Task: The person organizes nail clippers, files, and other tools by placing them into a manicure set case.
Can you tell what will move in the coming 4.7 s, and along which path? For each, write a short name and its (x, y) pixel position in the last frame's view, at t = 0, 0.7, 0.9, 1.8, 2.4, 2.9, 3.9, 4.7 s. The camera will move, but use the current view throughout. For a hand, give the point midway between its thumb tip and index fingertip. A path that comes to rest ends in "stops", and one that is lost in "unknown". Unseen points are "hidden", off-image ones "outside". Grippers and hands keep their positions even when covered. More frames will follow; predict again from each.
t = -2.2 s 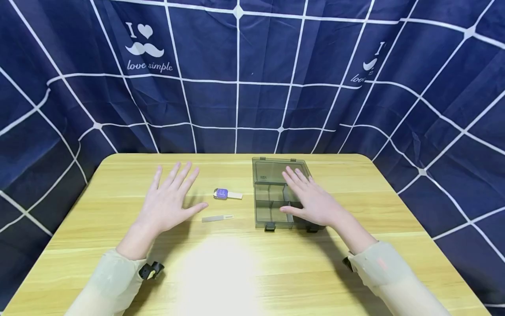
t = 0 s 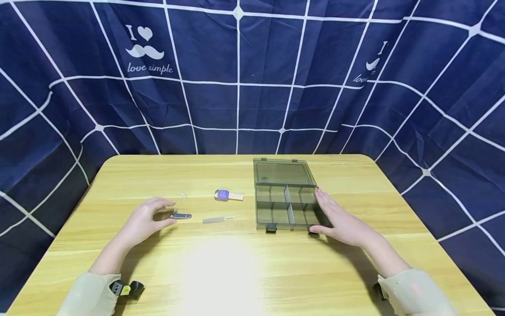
metal nail clipper: (181, 216) (181, 216) (181, 216) (180, 215) (188, 204) (202, 197) (246, 198) (273, 210)
left hand: (181, 214) (180, 220) (180, 219) (179, 217) (187, 207) (201, 199) (248, 200) (276, 211)

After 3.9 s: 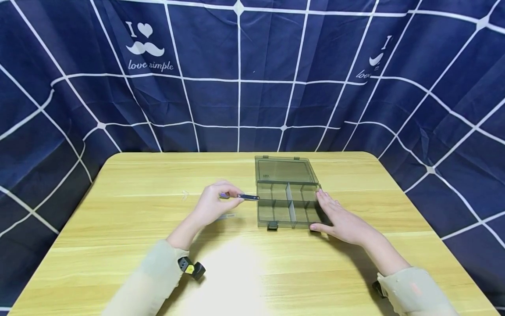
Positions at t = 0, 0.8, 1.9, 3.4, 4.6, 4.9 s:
metal nail clipper: (248, 197) (274, 209) (278, 216) stops
left hand: (250, 199) (278, 210) (283, 216) (232, 192) (238, 197) (241, 194)

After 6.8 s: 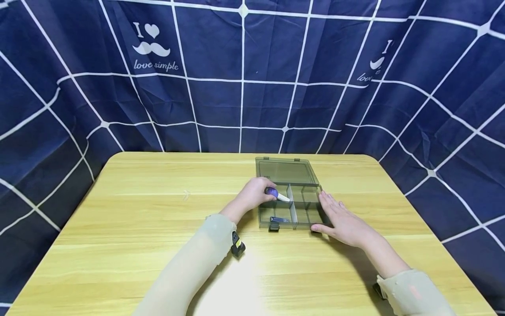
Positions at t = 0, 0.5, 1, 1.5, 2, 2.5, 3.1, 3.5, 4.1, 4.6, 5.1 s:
slim nail file: (221, 216) (221, 216) (221, 216) (221, 216) (221, 216) (221, 216) (220, 214) (222, 211) (237, 199) (278, 203) (311, 214)
left hand: (284, 194) (285, 191) (254, 189) (229, 202) (219, 216) (220, 220) (219, 217) (222, 210) (236, 199) (277, 200) (312, 212)

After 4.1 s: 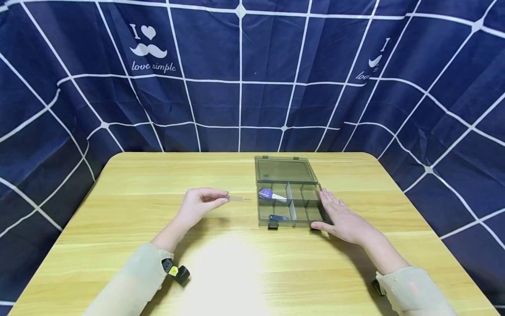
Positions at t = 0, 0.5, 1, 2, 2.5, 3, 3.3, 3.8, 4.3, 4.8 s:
slim nail file: (235, 198) (276, 202) (309, 213) (312, 219) (308, 221) (303, 222) stops
left hand: (234, 198) (275, 199) (310, 211) (318, 217) (320, 215) (284, 204) (242, 192) (194, 191) (191, 195) (192, 198)

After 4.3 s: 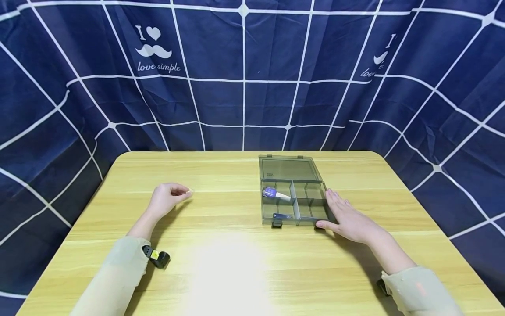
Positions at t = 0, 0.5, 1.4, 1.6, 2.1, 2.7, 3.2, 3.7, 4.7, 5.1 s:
small clear nail tip: hidden hidden (191, 197) (192, 195) (196, 182) (219, 178) (247, 181) (285, 184) (312, 194) (314, 195)
left hand: (196, 194) (196, 196) (195, 198) (195, 195) (200, 180) (225, 177) (254, 182) (292, 185) (320, 194) (323, 195)

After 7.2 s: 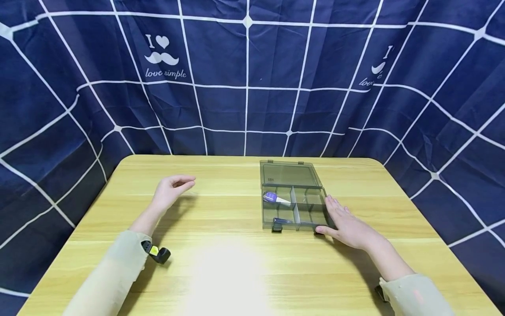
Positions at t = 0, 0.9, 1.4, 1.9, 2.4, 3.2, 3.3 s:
small clear nail tip: hidden hidden hidden (195, 192) (193, 188) (218, 180) (221, 179)
left hand: (201, 181) (199, 190) (200, 192) (200, 193) (198, 188) (222, 179) (225, 179)

